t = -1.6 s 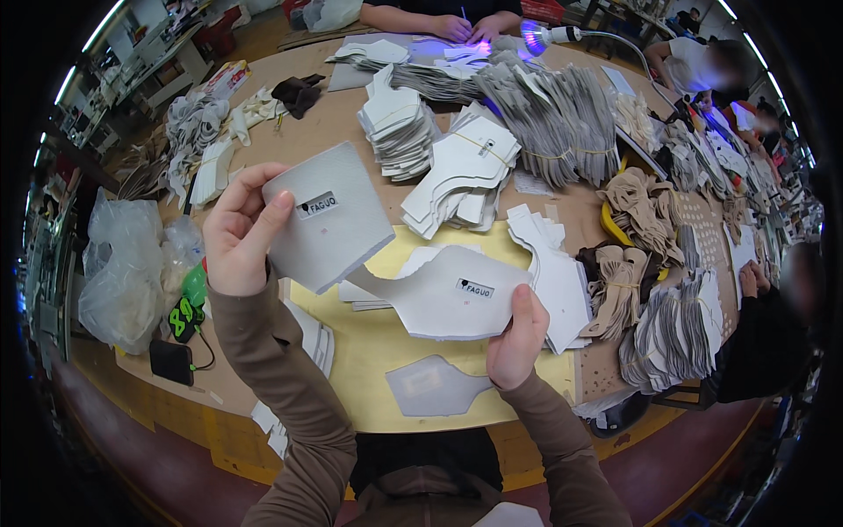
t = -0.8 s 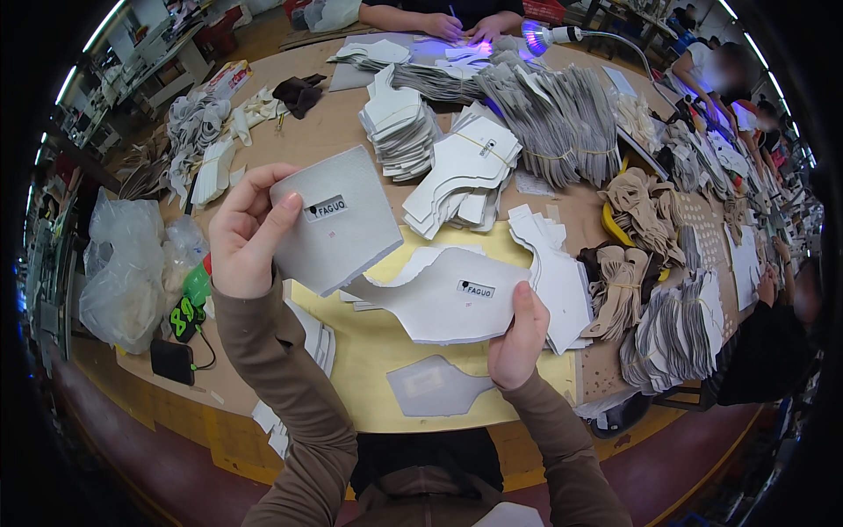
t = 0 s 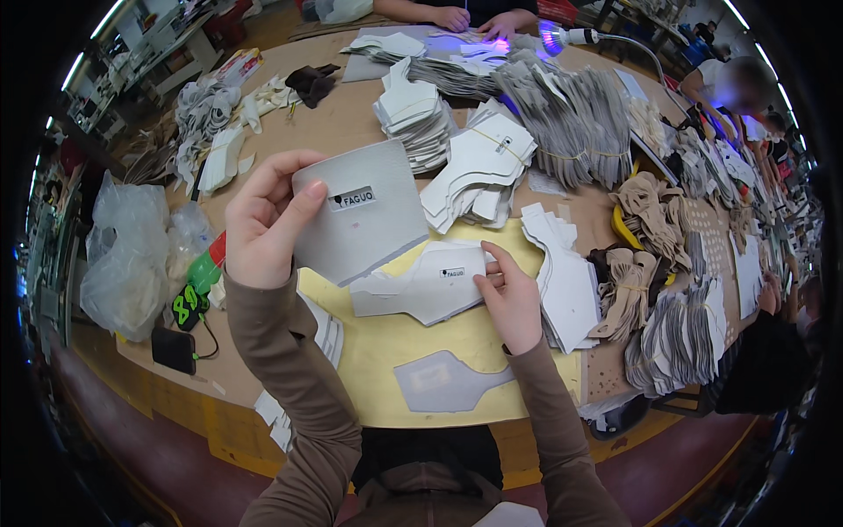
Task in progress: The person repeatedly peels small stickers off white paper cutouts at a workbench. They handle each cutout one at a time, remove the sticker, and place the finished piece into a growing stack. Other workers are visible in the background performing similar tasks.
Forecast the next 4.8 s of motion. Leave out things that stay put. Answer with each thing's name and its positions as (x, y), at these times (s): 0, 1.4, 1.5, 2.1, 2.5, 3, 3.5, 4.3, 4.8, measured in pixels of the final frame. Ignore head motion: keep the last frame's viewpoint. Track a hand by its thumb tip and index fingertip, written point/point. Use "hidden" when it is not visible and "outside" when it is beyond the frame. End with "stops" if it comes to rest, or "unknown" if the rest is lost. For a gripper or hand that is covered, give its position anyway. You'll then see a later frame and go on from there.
white cutout with window slot and attached backing: (360, 216) (408, 258) (408, 257) (437, 393) (449, 423) (446, 398) (445, 396) (453, 400) (459, 403)
white cutout with FAGUO label: (439, 282) (437, 316) (453, 296) stops
small FAGUO logo sticker: (353, 199) (412, 236) (412, 237) (444, 383) (450, 389) (456, 396) hidden hidden hidden
left hand: (318, 187)/(320, 160) (379, 215)/(398, 195) (379, 216)/(398, 196) (421, 372)/(426, 348) (464, 455)/(448, 439) (461, 422)/(455, 422) (449, 410)/(451, 408) (453, 399)/(456, 400) (463, 404)/(464, 399)
right hand: (474, 281)/(484, 245) (471, 290)/(483, 250) (473, 289)/(484, 249) (465, 400)/(452, 383) (476, 432)/(459, 424) (467, 423)/(465, 402) (462, 421)/(461, 396) (467, 404)/(469, 390) (478, 403)/(480, 396)

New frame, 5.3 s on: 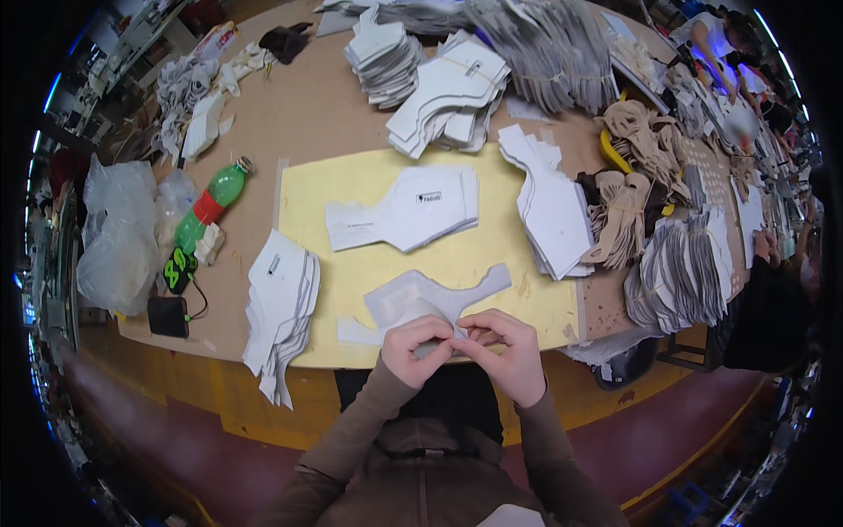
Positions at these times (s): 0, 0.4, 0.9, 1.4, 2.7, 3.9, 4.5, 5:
white cutout with window slot and attached backing: (440, 335) (448, 347) (420, 367) (443, 376) (411, 294) stops
small FAGUO logo sticker: hidden (456, 338) (445, 344) (474, 349) hidden hidden hidden hidden
left hand: (449, 344)/(449, 340) (423, 376)/(416, 375) (369, 399)/(374, 398) (381, 411)/(385, 407) (445, 334)/(441, 327) (442, 340)/(441, 329) (448, 341)/(447, 330) (417, 330)/(419, 326)
right hand: (464, 333)/(465, 328) (480, 319)/(475, 319) (471, 315)/(466, 315) (503, 312)/(494, 314) (455, 335)/(452, 328) (458, 343)/(459, 332) (464, 343)/(461, 331) (494, 324)/(487, 318)

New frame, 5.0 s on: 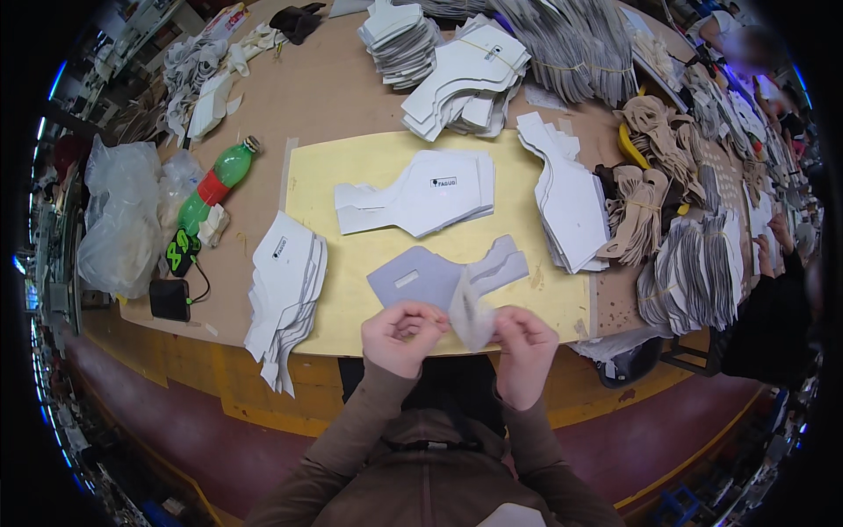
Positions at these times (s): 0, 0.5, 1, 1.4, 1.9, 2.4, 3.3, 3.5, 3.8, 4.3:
white cutout with window slot and attached backing: (419, 285) (419, 284) (423, 287) (419, 286) (421, 287) (349, 340) (473, 384) (512, 426) (467, 428) (489, 342)
small FAGUO logo sticker: hidden hidden (449, 326) (439, 317) (527, 326) (507, 331) (499, 319) (502, 321) (499, 322) hidden
left hand: (426, 319)/(429, 315) (464, 328)/(458, 315) (428, 327)/(427, 325) (416, 326)/(412, 322) (402, 300)/(377, 269) (319, 346)/(321, 324) (459, 370)/(454, 332) (493, 342)/(498, 325) (475, 346)/(481, 329) (468, 338)/(457, 335)
right hand: (506, 316)/(498, 309) (491, 328)/(486, 316) (531, 307)/(527, 301) (536, 306)/(554, 281) (529, 323)/(533, 309) (515, 330)/(518, 313) (506, 393)/(507, 380) (540, 440)/(539, 427) (505, 420)/(504, 407) (518, 343)/(527, 348)

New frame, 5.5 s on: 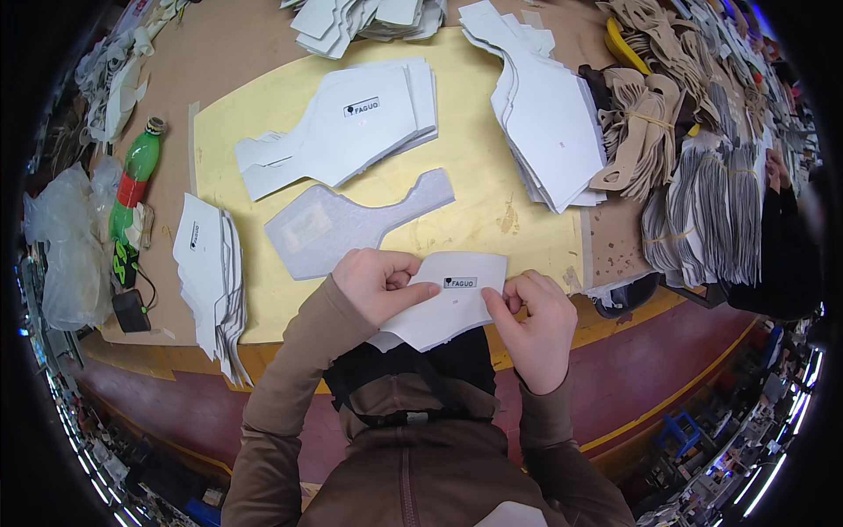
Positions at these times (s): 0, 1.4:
right hand: (490, 293)/(510, 307) (482, 292)/(487, 284)

